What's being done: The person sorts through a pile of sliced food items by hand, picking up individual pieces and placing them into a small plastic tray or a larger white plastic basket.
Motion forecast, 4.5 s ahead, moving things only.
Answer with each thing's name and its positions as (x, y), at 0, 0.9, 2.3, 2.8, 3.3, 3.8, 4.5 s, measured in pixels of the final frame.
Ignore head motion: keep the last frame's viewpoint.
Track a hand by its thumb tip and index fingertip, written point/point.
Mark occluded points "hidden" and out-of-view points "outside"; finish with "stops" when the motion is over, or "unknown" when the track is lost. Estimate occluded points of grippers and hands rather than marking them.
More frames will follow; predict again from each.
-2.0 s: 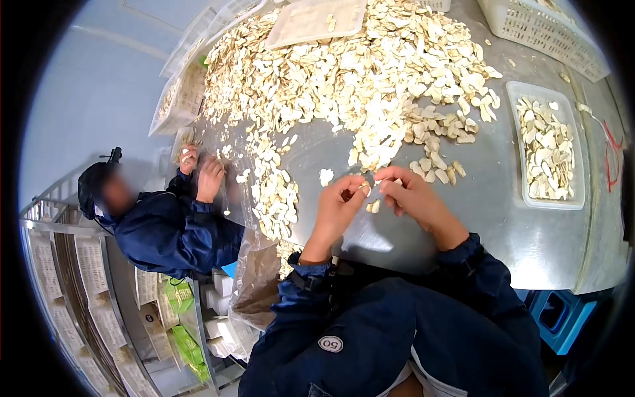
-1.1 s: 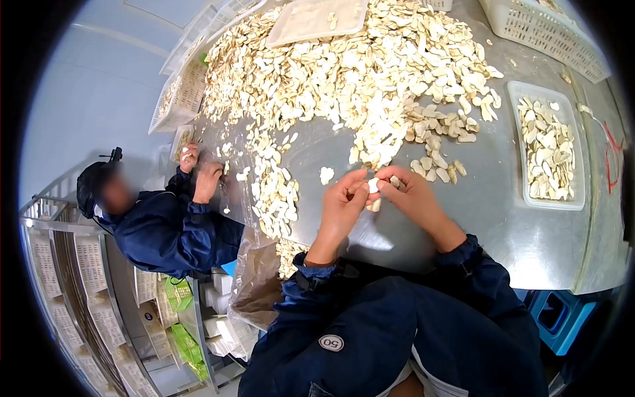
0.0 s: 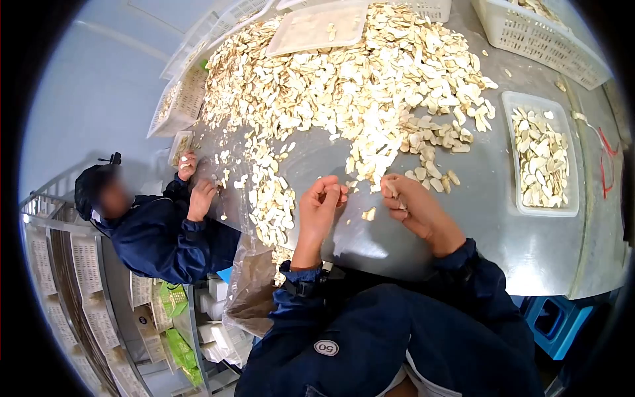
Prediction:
left hand: (336, 186)/(338, 180) (351, 171)/(351, 162) (319, 184)/(311, 170) (373, 187)/(367, 166) (352, 176)/(355, 170) (356, 171)/(354, 166) (377, 165)/(374, 158)
right hand: (389, 180)/(382, 185) (400, 169)/(393, 169) (395, 180)/(395, 164) (399, 176)/(392, 165) (397, 178)/(389, 173) (392, 181)/(383, 177) (400, 171)/(390, 169)

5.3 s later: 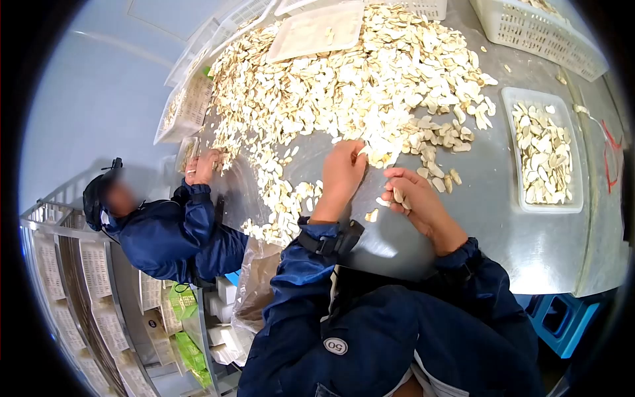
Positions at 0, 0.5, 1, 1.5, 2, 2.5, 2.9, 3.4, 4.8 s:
left hand: (364, 154)/(360, 149) (351, 165)/(352, 163) (342, 174)/(344, 169) (378, 145)/(387, 135) (342, 159)/(345, 151) (378, 159)/(379, 149) (365, 154)/(367, 158) (362, 160)/(362, 152) (371, 211)/(370, 200)

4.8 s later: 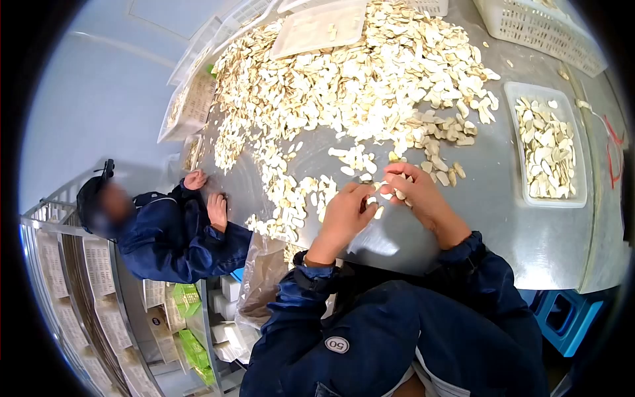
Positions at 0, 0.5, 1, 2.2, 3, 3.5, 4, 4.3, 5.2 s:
handful of pale slices: (402, 194) (399, 191) (404, 193) (403, 195) (419, 187) (417, 189) (415, 189) (400, 189) (404, 192)
narrow pale slice: hidden hidden hidden hidden (382, 235) (382, 235) (379, 220) (373, 200) hidden
left hand: (375, 205)/(374, 193) (370, 178)/(368, 164) (365, 166)/(363, 155) (335, 162)/(337, 153) (334, 171)/(340, 163) (368, 215)/(371, 209) (374, 226)/(375, 217) (368, 203)/(370, 197) (341, 157)/(342, 152)
right hand: (389, 174)/(385, 174) (394, 168)/(385, 172) (395, 171)/(388, 175) (390, 179)/(386, 177) (408, 161)/(404, 160) (406, 163)/(402, 162) (404, 167)/(400, 166) (386, 190)/(380, 188) (395, 173)/(390, 174)

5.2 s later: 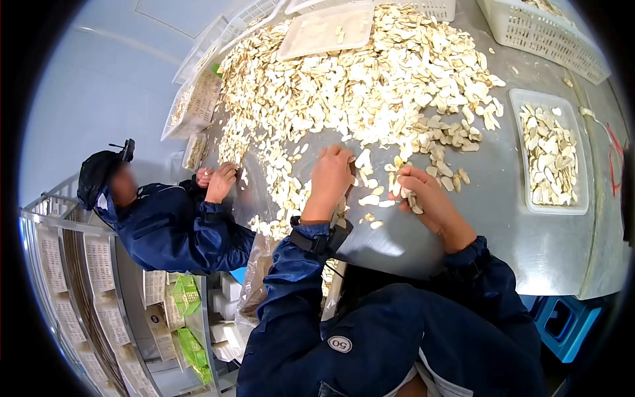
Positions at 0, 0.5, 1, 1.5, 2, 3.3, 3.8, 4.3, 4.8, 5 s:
handful of pale slices: (409, 197) (410, 200) (412, 198) hidden hidden (478, 220) (474, 208) (492, 204) (470, 186) (468, 184)
long white slice: hidden hidden hidden hidden hidden hidden hidden (477, 179) (455, 164) (452, 163)
left hand: (346, 161)/(348, 155) (364, 163)/(357, 161) (366, 163)/(362, 164) (374, 176)/(375, 167) (435, 220)/(446, 208) (477, 205)/(487, 213) (473, 201)/(478, 198) (449, 177)/(448, 157) (441, 173)/(443, 151) (437, 172)/(439, 151)
right hand: (401, 177)/(396, 179) (398, 179)/(391, 178) (400, 178)/(393, 178) (398, 170)/(391, 170) (448, 192)/(440, 192) (481, 225)/(472, 229) (474, 214)/(466, 218) (480, 187)/(477, 189) (457, 171)/(454, 174) (454, 169)/(453, 172)

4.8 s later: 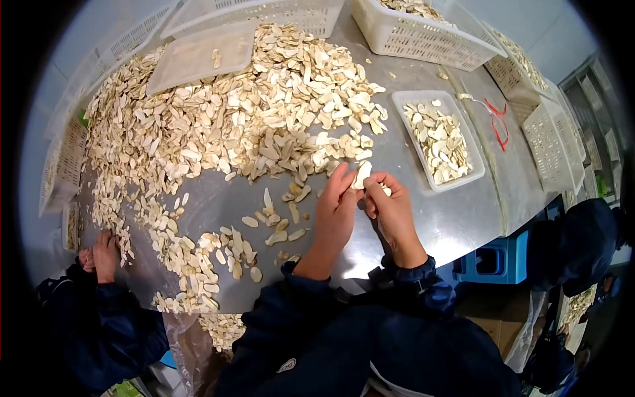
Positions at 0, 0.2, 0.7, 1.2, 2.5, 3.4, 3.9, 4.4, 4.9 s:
handful of pale slices: (385, 190) (382, 188) (400, 185) (429, 182) hidden hidden hidden hidden hidden
long white slice: (363, 174) (360, 173) (379, 162) hidden hidden hidden hidden hidden hidden
long cream slice: hidden hidden (357, 175) (365, 184) (383, 225) hidden hidden hidden hidden
small batch of pale slices: (279, 219) (279, 219) (279, 219) (279, 219) (279, 219) (279, 219) (279, 219) (270, 226) (166, 265)
left hand: (352, 187)/(346, 165) (347, 187)/(341, 165) (352, 186)/(344, 165) (361, 192)/(362, 178) (391, 240)/(385, 216) (381, 263)/(383, 244) (388, 280)/(399, 270) (329, 217)/(327, 204) (184, 240)/(176, 230)
right hand: (368, 179)/(365, 183) (364, 179)/(363, 182) (387, 171)/(383, 169) (449, 163)/(432, 155) (350, 165)/(361, 162) (324, 208)/(322, 198) (342, 247)/(334, 223) (335, 179)/(327, 179) (339, 180)/(334, 181)

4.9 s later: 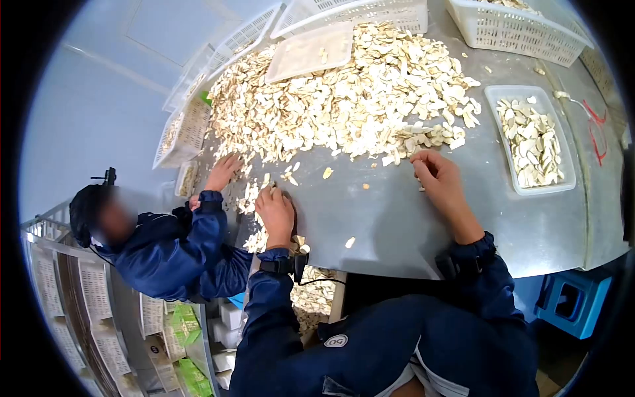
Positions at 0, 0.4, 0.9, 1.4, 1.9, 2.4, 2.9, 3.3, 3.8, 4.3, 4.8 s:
heap of pale slices: hidden hidden (338, 139) (381, 168) (396, 178) stops
oval cream slice: hidden hidden hidden hidden hidden (371, 160) (387, 165) (397, 165) (399, 169) stops
left hand: (287, 197)/(282, 188) (347, 242)/(348, 233) (345, 138)/(330, 122) (359, 173)/(355, 160) (380, 164)/(373, 149) (369, 163)/(367, 155) (387, 167)/(386, 153) (396, 168)/(396, 158) (395, 174)/(395, 163) stops
right hand: (416, 163)/(414, 164) (415, 164)/(412, 164) (417, 160)/(413, 160) (413, 168)/(411, 166) (409, 182)/(405, 166) (403, 185)/(403, 173) (413, 163)/(405, 163) (405, 175)/(408, 167) (404, 176)/(408, 167) (403, 180)/(408, 174) (403, 183)/(408, 176)

